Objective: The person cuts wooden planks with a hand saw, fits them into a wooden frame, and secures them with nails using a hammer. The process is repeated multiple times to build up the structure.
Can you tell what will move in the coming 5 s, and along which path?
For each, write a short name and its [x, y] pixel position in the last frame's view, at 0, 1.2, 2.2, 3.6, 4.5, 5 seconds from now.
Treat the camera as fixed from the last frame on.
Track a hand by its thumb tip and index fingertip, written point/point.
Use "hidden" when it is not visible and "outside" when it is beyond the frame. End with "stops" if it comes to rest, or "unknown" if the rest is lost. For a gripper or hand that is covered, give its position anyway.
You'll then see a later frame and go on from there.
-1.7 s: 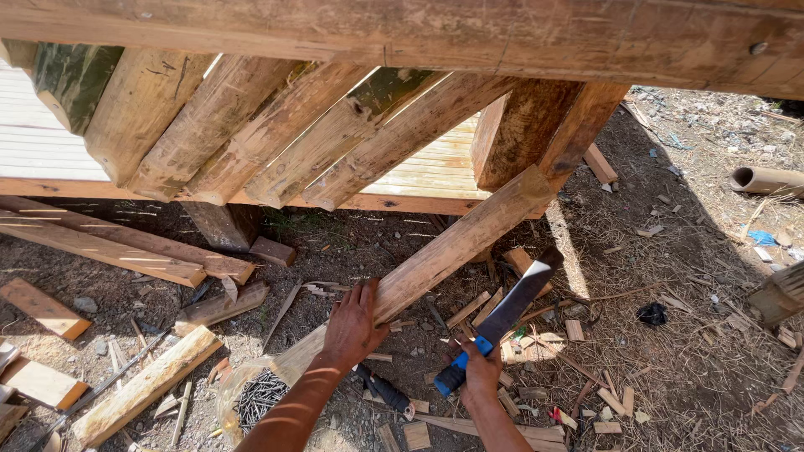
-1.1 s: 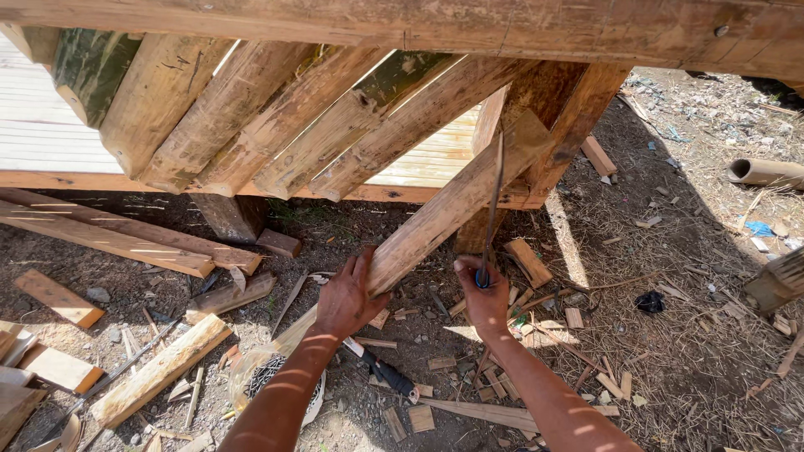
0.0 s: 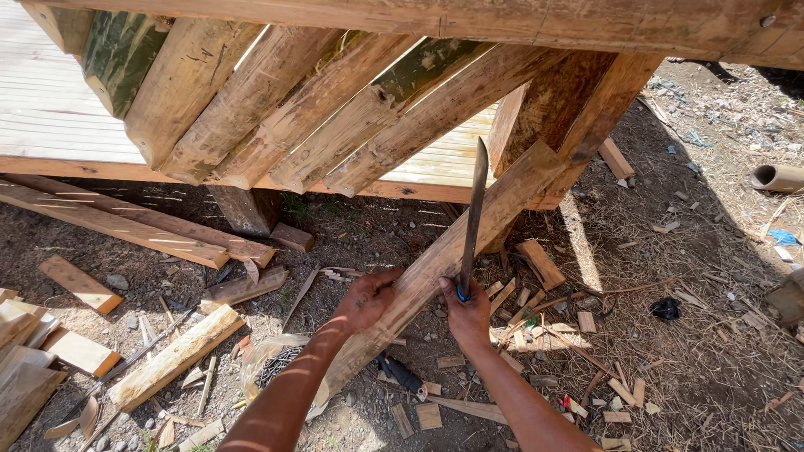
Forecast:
split bamboo slat with pointed end: [427, 274] [517, 212] [455, 150] [443, 157] [283, 242] outside
machete with blue handle: [472, 226] [574, 229] [553, 147] [521, 166] [360, 253] [231, 320]
left hand: [388, 292]/[402, 270] [383, 313]/[377, 262] [371, 206]/[337, 206] [382, 198]/[348, 197] [317, 238]/[317, 168] [175, 362]/[153, 321]
right hand: [442, 283]/[443, 285] [478, 252]/[484, 251] [477, 149]/[479, 149] [462, 167]/[489, 147] [312, 288]/[317, 278] [216, 367]/[229, 361]

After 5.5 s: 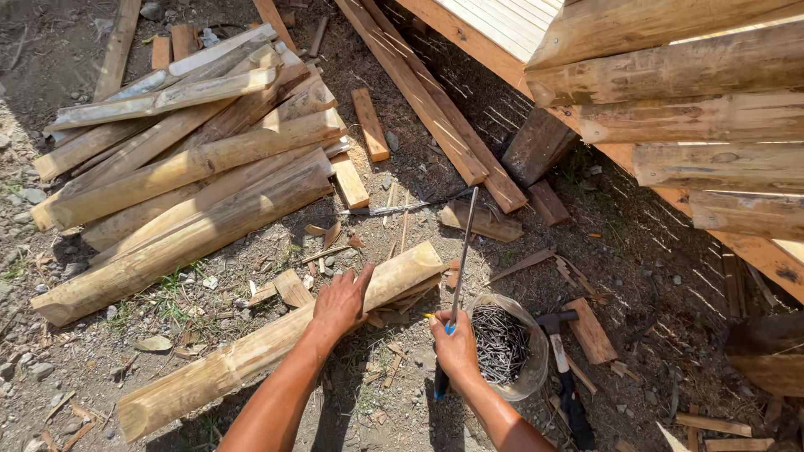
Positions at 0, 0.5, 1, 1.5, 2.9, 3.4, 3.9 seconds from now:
split bamboo slat with pointed end: [283, 336] [204, 361] [202, 348] [194, 341] [199, 340] [195, 346] [359, 308]
machete with blue handle: [457, 289] [444, 287] [433, 243] [460, 222] [481, 232] [438, 264] [540, 305]
left hand: [364, 318]/[369, 263] [347, 293]/[350, 294] [344, 309]/[334, 303] [349, 312]/[345, 297] [352, 323]/[351, 303] [352, 316]/[352, 299] [432, 282]/[462, 243]
right hand: [433, 320]/[442, 315] [439, 353]/[451, 329] [442, 339]/[453, 310] [446, 330]/[461, 314] [453, 319]/[462, 307] [438, 328]/[446, 322] [483, 347]/[480, 356]

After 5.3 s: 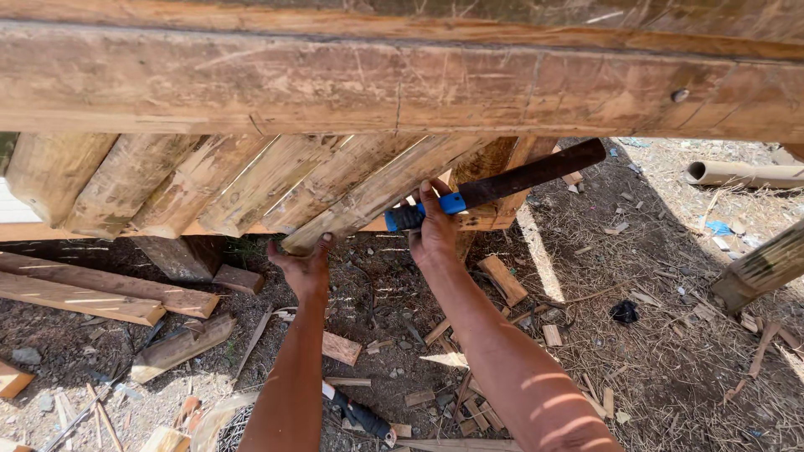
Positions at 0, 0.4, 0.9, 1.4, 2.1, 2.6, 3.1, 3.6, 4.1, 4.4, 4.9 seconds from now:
split bamboo slat with pointed end: [383, 188] [381, 189] [386, 188] [312, 276] outside outside outside [313, 322] [426, 201] [394, 195] [358, 193]
machete with blue handle: [496, 187] [491, 187] [482, 190] [398, 204] [54, 441] [75, 423] [211, 371] [371, 335] [498, 206] [494, 184] [474, 183]
left hand: [332, 238]/[273, 238] [333, 238]/[278, 243] [328, 244]/[270, 251] [363, 284]/[355, 220] outside outside [71, 443]/[55, 422] [394, 292]/[362, 230] [359, 265]/[328, 240] [340, 249]/[306, 241] [328, 222]/[280, 227]
right hand: [424, 185]/[430, 181] [418, 187]/[427, 178] [414, 195]/[426, 184] [299, 319]/[296, 310] outside outside [210, 442]/[214, 435] [328, 355]/[332, 352] [444, 213]/[447, 217] [437, 182]/[439, 190] [418, 173]/[425, 168]

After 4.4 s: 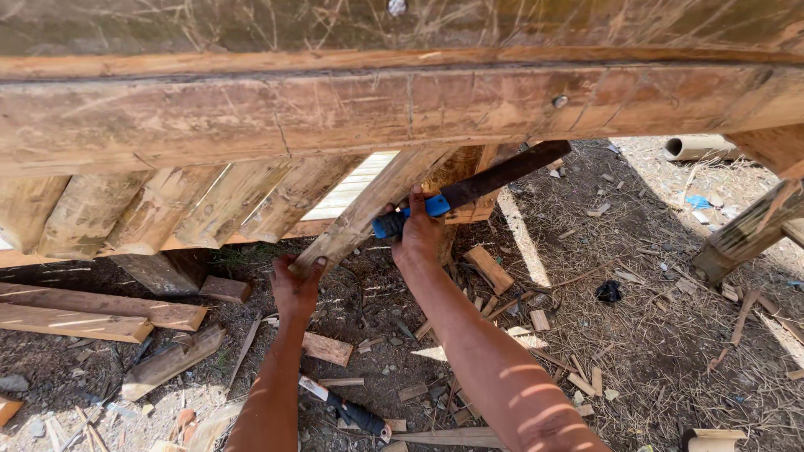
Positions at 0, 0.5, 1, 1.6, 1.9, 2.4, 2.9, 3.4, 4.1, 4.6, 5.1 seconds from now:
split bamboo slat with pointed end: [374, 203] [338, 204] [348, 192] [346, 196] [366, 174] [385, 158] [373, 153] [386, 148] [377, 197] outside outside
machete with blue handle: [475, 187] [454, 187] [443, 191] [445, 192] [446, 187] [468, 232] [354, 284] [350, 262] [421, 271] [208, 398] outside
left hand: [323, 261]/[288, 255] [308, 235]/[260, 243] [308, 235]/[263, 247] [310, 237]/[259, 246] [300, 234]/[276, 214] [339, 240]/[335, 192] [356, 235]/[326, 187] [354, 236]/[332, 188] [340, 244]/[317, 213] outside outside
right hand: [417, 188]/[419, 196] [396, 180]/[403, 174] [383, 193]/[395, 174] [386, 194]/[396, 175] [392, 188]/[397, 169] [418, 287]/[416, 280] [412, 316]/[421, 301] [411, 277]/[421, 261] [465, 312]/[476, 305] outside/[262, 438] outside

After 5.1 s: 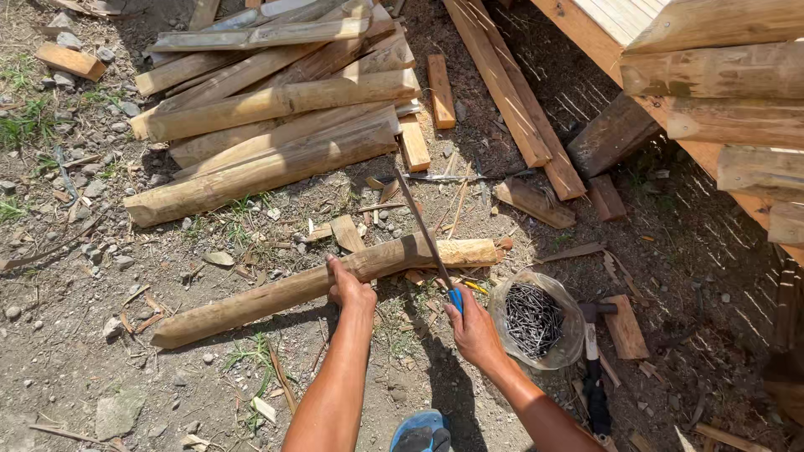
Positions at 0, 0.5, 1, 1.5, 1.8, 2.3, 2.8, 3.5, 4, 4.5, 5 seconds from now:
split bamboo slat with pointed end: [295, 290] [301, 289] [253, 276] [251, 301] [243, 300] [235, 313] [236, 311] [239, 307] [228, 292] [240, 298] [252, 300]
machete with blue handle: [430, 245] [422, 249] [410, 242] [409, 226] [447, 160] [597, 62] [515, 86] [560, 119] [564, 105] [531, 120] [566, 103]
left hand: [331, 255]/[340, 269] [370, 279]/[361, 250] [341, 252]/[354, 251] [352, 264]/[366, 253] [366, 265]/[374, 259] [372, 266]/[373, 263] [372, 258]/[373, 259] [371, 260]/[371, 256] [369, 256]/[364, 257] [370, 255]/[372, 253] [365, 261]/[361, 261]
right hand: [448, 307]/[454, 290] [445, 304]/[452, 291] [443, 292]/[448, 275] [438, 277]/[444, 262] [446, 265]/[458, 251] [506, 205]/[499, 212] [484, 210]/[490, 194] [474, 254]/[482, 239] [507, 248]/[490, 233] [473, 262]/[483, 254] [483, 247]/[490, 235]

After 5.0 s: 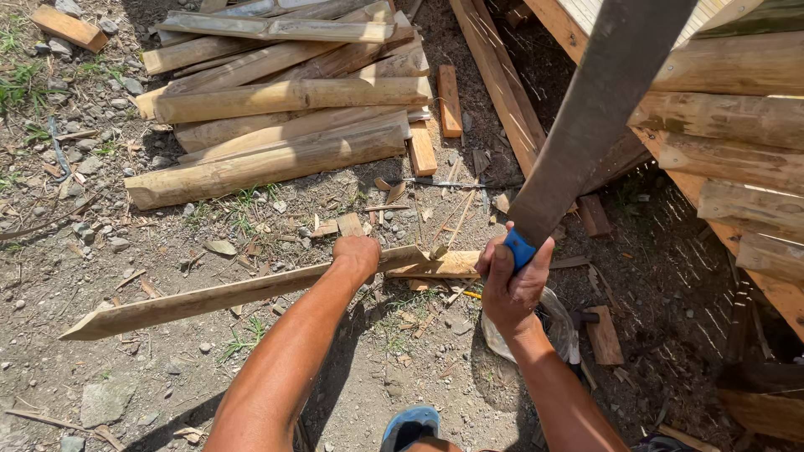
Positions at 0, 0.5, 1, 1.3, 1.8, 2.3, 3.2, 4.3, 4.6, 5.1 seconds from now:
split bamboo slat with pointed end: [249, 290] [253, 300] [270, 291] [277, 290] [288, 284] [300, 277] [288, 195] [309, 178] [318, 177] [320, 166]
machete with blue handle: [580, 132] [561, 142] [506, 222] [429, 255] [441, 275] [445, 272] [433, 231] [484, 184] [438, 257] [442, 246]
left hand: [365, 262]/[361, 262] [365, 265]/[365, 263] [362, 271]/[363, 267] [360, 266]/[363, 262] [363, 281]/[361, 253] [354, 260]/[340, 265] [392, 244]/[379, 254] [403, 241]/[393, 250] [407, 239]/[396, 244] [413, 237]/[400, 243]
right hand: [490, 257]/[497, 247] [478, 270]/[485, 261] [471, 289]/[477, 282] [455, 303]/[462, 302] [450, 318]/[455, 325] [459, 325]/[464, 320] [450, 287]/[455, 285] [476, 281]/[485, 269] [451, 302]/[461, 302] [454, 302]/[467, 298]

